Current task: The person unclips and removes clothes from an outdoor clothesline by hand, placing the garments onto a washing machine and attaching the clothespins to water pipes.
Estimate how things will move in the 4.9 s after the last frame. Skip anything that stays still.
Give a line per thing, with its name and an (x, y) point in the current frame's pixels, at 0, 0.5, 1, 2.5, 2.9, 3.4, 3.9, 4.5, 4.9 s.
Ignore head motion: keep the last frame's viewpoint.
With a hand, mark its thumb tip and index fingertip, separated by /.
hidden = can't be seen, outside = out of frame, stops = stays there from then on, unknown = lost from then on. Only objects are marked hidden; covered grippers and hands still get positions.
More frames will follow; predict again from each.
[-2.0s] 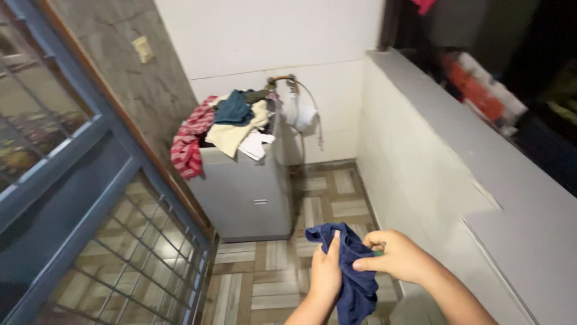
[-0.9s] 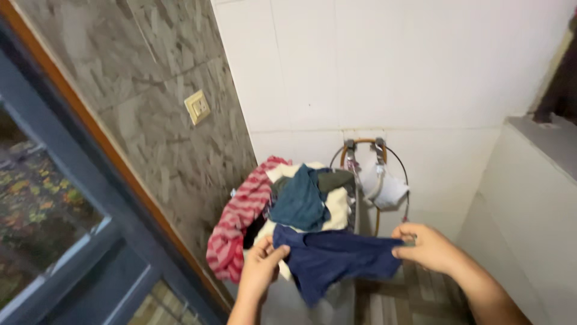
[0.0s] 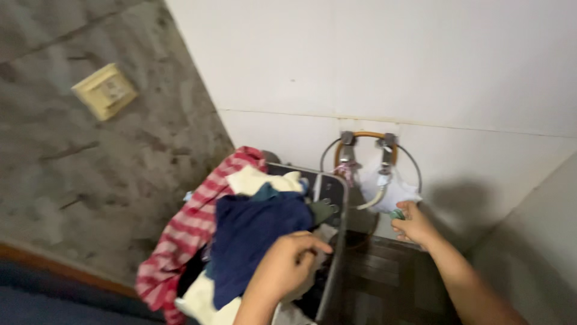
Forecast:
green clothespin: (397, 215) (409, 187) (394, 181) hidden hidden hidden hidden hidden hidden
left hand: (307, 257)/(327, 249) (394, 245)/(405, 242) (379, 264)/(385, 261) outside outside outside outside outside outside
right hand: (395, 221)/(396, 208) (408, 193)/(410, 183) (390, 180)/(391, 175) outside unknown

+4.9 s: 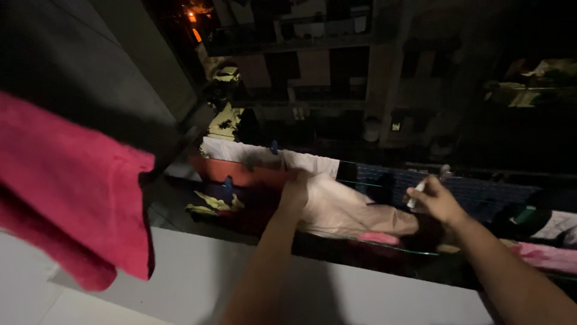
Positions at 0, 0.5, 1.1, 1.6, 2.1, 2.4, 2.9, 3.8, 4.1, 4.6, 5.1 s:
beige pillowcase: (350, 213) (331, 199) outside hidden hidden hidden hidden hidden hidden hidden hidden
white clothespin: (416, 194) (404, 182) outside outside hidden outside outside outside hidden hidden hidden
left hand: (303, 173)/(309, 179) (289, 170)/(292, 169) outside/(219, 312) unknown
right hand: (410, 192)/(417, 189) (389, 182)/(388, 173) outside/(229, 310) outside unknown

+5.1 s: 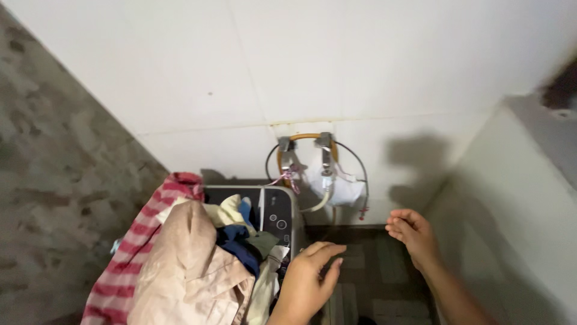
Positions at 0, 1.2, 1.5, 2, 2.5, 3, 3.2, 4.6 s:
left hand: (339, 262)/(343, 249) outside outside outside outside outside outside outside
right hand: (398, 219)/(392, 216) outside outside outside outside outside outside outside

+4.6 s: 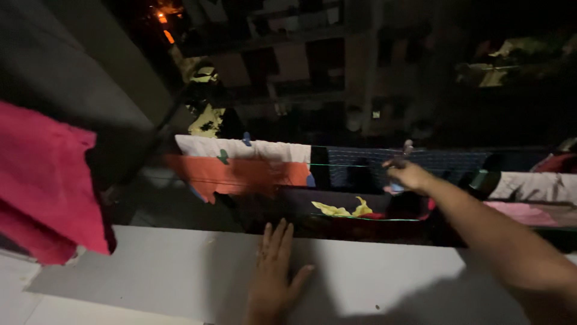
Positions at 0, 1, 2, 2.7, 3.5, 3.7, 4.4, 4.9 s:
red and black floral pillowcase: (361, 209) (375, 212) (519, 279) outside hidden hidden hidden hidden
blue clothespin: (395, 185) hidden (502, 68) (107, 290) outside outside outside outside
left hand: (312, 268)/(289, 223) (304, 261)/(289, 226) (294, 175)/(289, 153) outside unknown
right hand: (387, 172)/(384, 166) (420, 174)/(421, 186) (444, 78)/(485, 23) outside outside outside outside outside

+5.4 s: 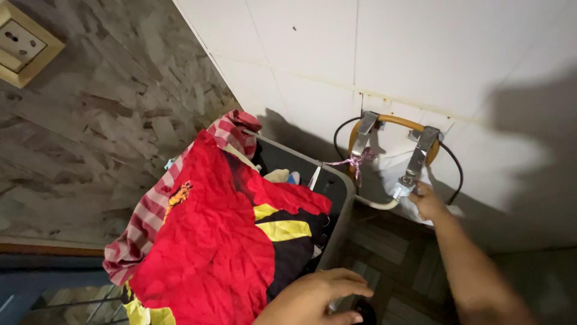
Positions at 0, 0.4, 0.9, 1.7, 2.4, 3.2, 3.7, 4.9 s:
left hand: (355, 322)/(363, 298) outside outside outside unknown
right hand: (409, 193)/(412, 182) (434, 240)/(441, 231) outside outside unknown

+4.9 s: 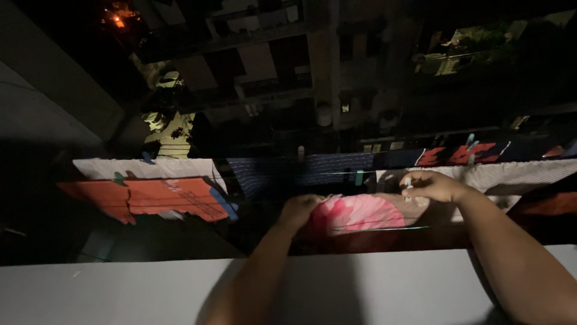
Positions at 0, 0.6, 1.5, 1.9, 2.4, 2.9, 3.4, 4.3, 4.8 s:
pink and beige floral pillowcase: (374, 215) (331, 203) outside hidden hidden outside outside stops
white clothespin: (408, 189) (381, 177) outside outside hidden outside outside outside hidden
left hand: (317, 200)/(319, 200) (277, 171)/(284, 167) unknown
right hand: (405, 195)/(401, 188) (373, 194)/(367, 160) outside unknown

